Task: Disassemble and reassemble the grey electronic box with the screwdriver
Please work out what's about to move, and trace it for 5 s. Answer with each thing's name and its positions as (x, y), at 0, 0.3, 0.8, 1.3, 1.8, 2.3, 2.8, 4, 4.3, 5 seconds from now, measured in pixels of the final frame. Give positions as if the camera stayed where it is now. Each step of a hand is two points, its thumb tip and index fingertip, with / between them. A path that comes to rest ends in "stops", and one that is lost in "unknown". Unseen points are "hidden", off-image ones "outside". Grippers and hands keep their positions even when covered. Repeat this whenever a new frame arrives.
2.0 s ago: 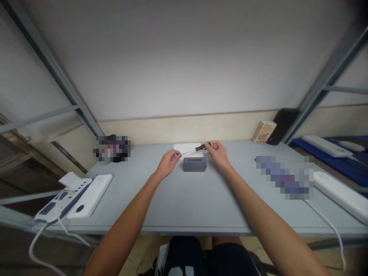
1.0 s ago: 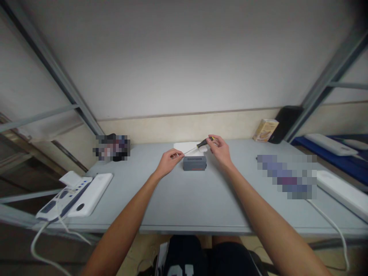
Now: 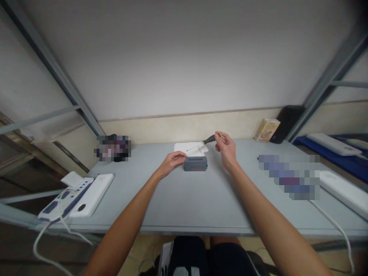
black and yellow screwdriver: (208, 140) (208, 141) (208, 141) (208, 142) (205, 143) (192, 142) (197, 141) (215, 143) stops
left hand: (187, 159)/(187, 159) (187, 159)/(187, 159) (187, 159)/(187, 159) (185, 160)/(187, 159) (187, 159)/(187, 160) (187, 159)/(187, 160) (186, 158)/(187, 159) (188, 158)/(188, 161) (189, 159)/(188, 162) (194, 165)/(187, 165)
right hand: (216, 135)/(215, 133) (215, 135)/(215, 134) (214, 136)/(214, 134) (215, 136)/(215, 133) (211, 137)/(211, 133) (195, 139)/(189, 132) (195, 135)/(200, 132) (224, 133)/(221, 139) stops

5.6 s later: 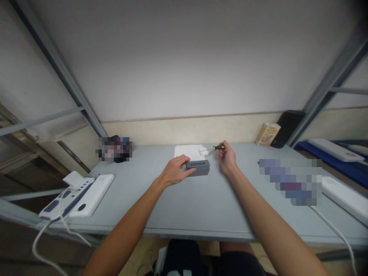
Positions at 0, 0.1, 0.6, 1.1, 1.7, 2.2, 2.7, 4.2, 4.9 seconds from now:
black and yellow screwdriver: (216, 148) (215, 148) (216, 148) (217, 148) (218, 152) (201, 165) (197, 166) (199, 163) (205, 159)
left hand: (195, 170)/(190, 167) (195, 170)/(190, 167) (194, 168)/(189, 164) (192, 162)/(188, 160) (187, 162)/(187, 164) (187, 162)/(187, 164) (187, 163)/(188, 165) (188, 162)/(188, 165) (190, 160)/(191, 166)
right hand: (223, 140)/(221, 144) (223, 140)/(221, 144) (223, 140)/(221, 145) (225, 141)/(222, 145) (224, 137)/(222, 146) (195, 160)/(196, 164) (193, 160)/(194, 163) (194, 158)/(195, 161) (210, 145)/(208, 153)

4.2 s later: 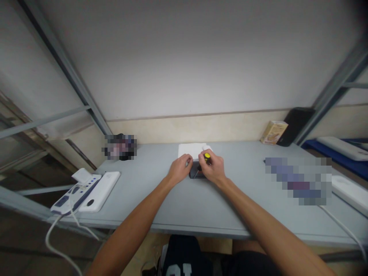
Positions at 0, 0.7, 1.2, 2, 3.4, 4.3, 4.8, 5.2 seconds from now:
black and yellow screwdriver: (204, 162) (211, 157) (217, 153) (206, 161) (210, 158) (216, 153) (218, 153) (231, 164)
left hand: (192, 161)/(193, 164) (194, 158)/(195, 164) (195, 165)/(197, 166) (196, 166)/(198, 167) (195, 163)/(198, 168) (198, 166)/(198, 166) (187, 155)/(189, 155) (183, 151)/(185, 150)
right hand: (199, 156)/(200, 159) (215, 144)/(213, 151) (225, 140)/(219, 147) (204, 155)/(204, 158) (217, 145)/(214, 152) (226, 142)/(221, 148) (228, 142)/(223, 148) (241, 153)/(237, 159)

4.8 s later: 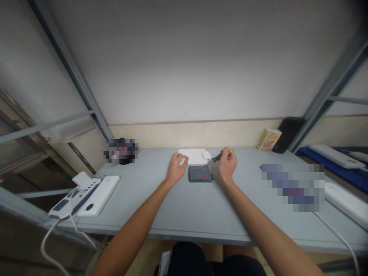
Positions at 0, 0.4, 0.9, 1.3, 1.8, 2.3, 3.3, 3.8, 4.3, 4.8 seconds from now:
black and yellow screwdriver: (217, 158) (230, 169) (226, 176) (225, 176) (224, 177) (231, 172) (231, 171) (229, 170) (227, 166) (224, 157)
grey electronic box: (200, 173) (200, 173) (200, 173) (203, 174) (203, 175) (203, 175) (200, 173) (200, 173) (200, 176) (196, 180)
left hand: (187, 159)/(189, 159) (183, 156)/(185, 155) (185, 158)/(186, 158) (204, 169)/(206, 168) (207, 175)/(211, 174) (211, 180)/(215, 180) (181, 158)/(182, 160) (183, 157)/(185, 157) (196, 170)/(197, 170) (197, 166)/(200, 165)
right hand: (226, 148)/(221, 154) (239, 159)/(235, 164) (231, 168)/(230, 171) (231, 167)/(229, 171) (230, 167)/(229, 171) (241, 162)/(237, 166) (242, 161)/(237, 165) (241, 161)/(236, 165) (238, 160)/(234, 162) (235, 147)/(231, 151)

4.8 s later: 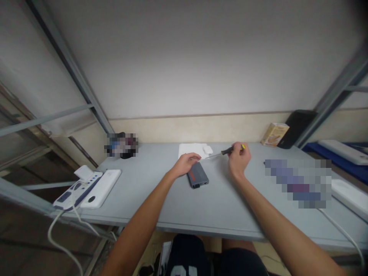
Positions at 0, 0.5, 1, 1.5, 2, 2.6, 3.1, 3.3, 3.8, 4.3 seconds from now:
black and yellow screwdriver: (226, 152) (226, 157) (222, 159) stops
left hand: (198, 161)/(202, 160) (201, 169)/(203, 163) (199, 166)/(204, 165) (199, 166)/(204, 165) (200, 166)/(204, 165) (200, 166)/(204, 165) (201, 167)/(204, 165) (202, 167)/(205, 166) (203, 166)/(206, 166) (208, 167)/(207, 169)
right hand: (238, 141)/(234, 146) (236, 146)/(232, 151) (229, 148)/(226, 154) stops

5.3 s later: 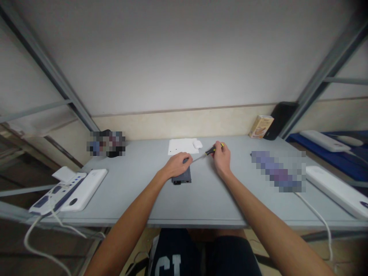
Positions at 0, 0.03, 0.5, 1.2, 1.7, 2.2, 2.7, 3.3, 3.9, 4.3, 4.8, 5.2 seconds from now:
black and yellow screwdriver: (210, 151) (209, 151) (211, 149) (216, 141) (221, 140) (221, 141) (217, 141) (216, 140) (214, 142) (212, 144) stops
grey electronic box: (182, 175) (181, 175) (183, 175) (194, 164) (194, 162) (195, 161) (195, 160) (193, 161) stops
left hand: (191, 159)/(191, 163) (191, 159)/(191, 163) (192, 162)/(189, 167) (192, 153)/(195, 153) (199, 162)/(200, 156) (202, 162)/(200, 156) (202, 162)/(200, 156) (192, 152)/(193, 153) (183, 144)/(186, 145) (171, 148)/(171, 150) stops
right hand: (217, 141)/(213, 147) (217, 141)/(213, 147) (220, 139)/(215, 145) (225, 132)/(221, 135) (231, 131)/(225, 132) (230, 131)/(231, 124) (225, 132)/(226, 125) (225, 132)/(225, 130) (223, 133)/(223, 133) (218, 135)/(218, 136) stops

